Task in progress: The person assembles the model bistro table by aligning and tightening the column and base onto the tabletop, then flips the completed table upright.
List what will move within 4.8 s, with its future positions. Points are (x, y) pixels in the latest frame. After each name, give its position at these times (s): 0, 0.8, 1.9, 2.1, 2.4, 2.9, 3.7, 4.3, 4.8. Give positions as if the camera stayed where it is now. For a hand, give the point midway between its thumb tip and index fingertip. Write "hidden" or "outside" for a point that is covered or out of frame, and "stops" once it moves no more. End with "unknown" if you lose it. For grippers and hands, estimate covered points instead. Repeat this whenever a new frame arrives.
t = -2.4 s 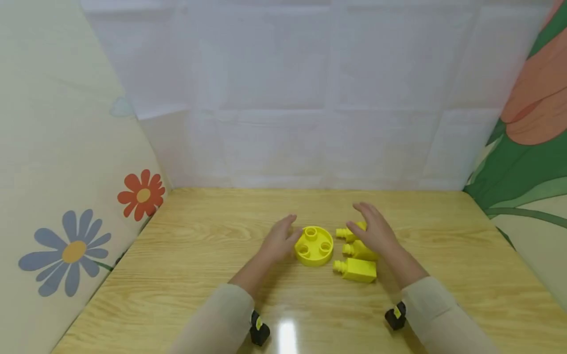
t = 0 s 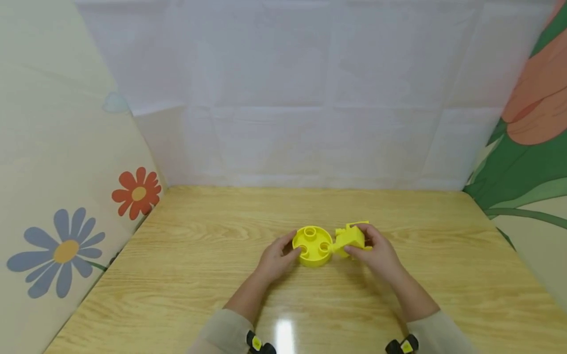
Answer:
yellow square leg with threaded tip: (346, 242) (325, 234) (324, 234) (323, 234) (323, 234) (324, 235) (328, 236) stops
right hand: (328, 236) (302, 224) (301, 224) (302, 224) (301, 223) (301, 225) (314, 225) (314, 226) (317, 229)

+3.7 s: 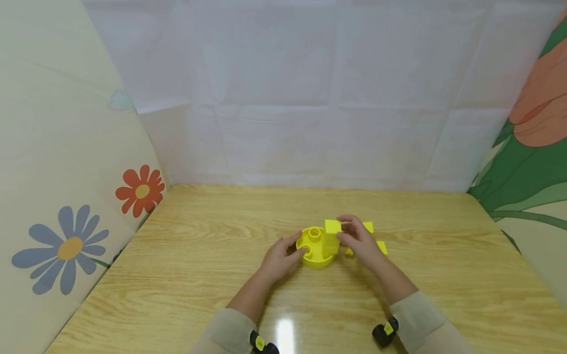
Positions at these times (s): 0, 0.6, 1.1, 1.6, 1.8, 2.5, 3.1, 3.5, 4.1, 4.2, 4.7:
right hand: (317, 225) (317, 226) (320, 230) (324, 232) (324, 235) (314, 237) (318, 236) (310, 235) (302, 232) (302, 232) (310, 230)

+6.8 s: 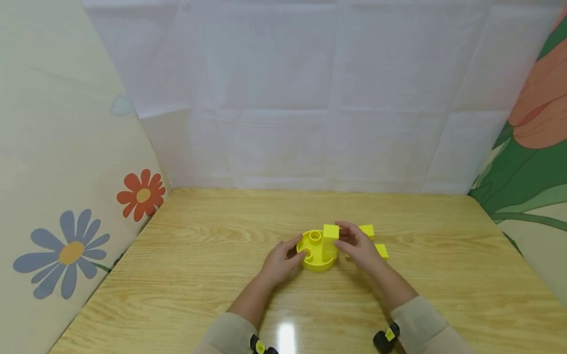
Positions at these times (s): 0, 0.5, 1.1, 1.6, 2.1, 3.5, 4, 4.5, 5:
yellow square leg with threaded tip: (330, 240) (332, 240) (333, 241) (335, 243) (334, 245) (334, 246) (333, 246) (333, 245) (318, 245)
right hand: (317, 230) (317, 231) (318, 232) (321, 235) (319, 236) (346, 231) (355, 242) (354, 246) (352, 251)

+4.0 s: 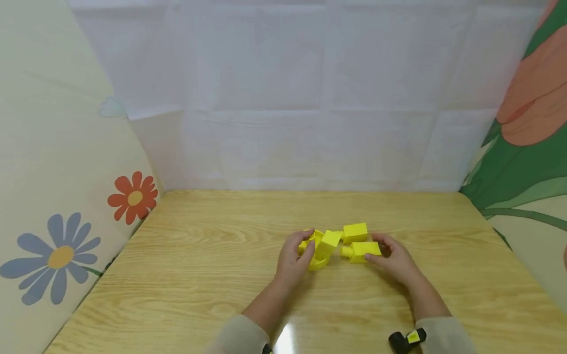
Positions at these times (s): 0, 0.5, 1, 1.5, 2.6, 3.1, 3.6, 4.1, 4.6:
round yellow tabletop with three sockets: (313, 251) (308, 247) (303, 243) (300, 242) (311, 247) stops
yellow square leg with threaded tip: (327, 245) (327, 243) (312, 244) (302, 244) (298, 245) stops
yellow square leg with threaded tip: (362, 252) (363, 252) (362, 253) (357, 246) (350, 237) (328, 235) (323, 239) stops
left hand: (295, 236) (315, 236) (297, 236) (287, 237) (280, 236) stops
right hand: (348, 240) (348, 245) (346, 250) (342, 242) (326, 227) (307, 225) (300, 230) stops

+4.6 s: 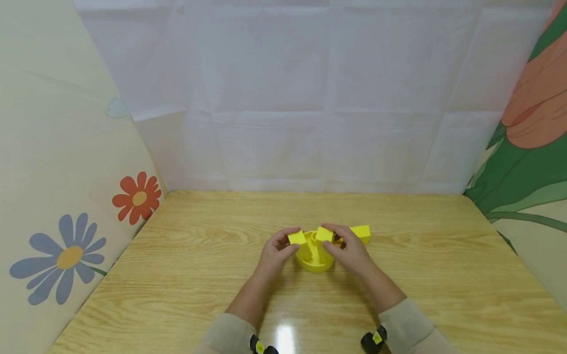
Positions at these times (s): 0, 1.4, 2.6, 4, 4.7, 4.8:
right hand: (304, 232) (316, 231) (320, 233) (311, 242) stops

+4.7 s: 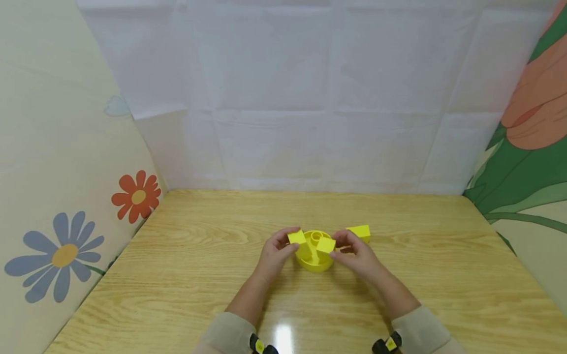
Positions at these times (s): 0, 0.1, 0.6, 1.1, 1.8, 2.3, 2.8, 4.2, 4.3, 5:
right hand: (312, 243) (310, 243) (301, 238) (305, 237) (306, 234) (304, 232) (307, 231) (314, 234) (314, 234) (318, 240)

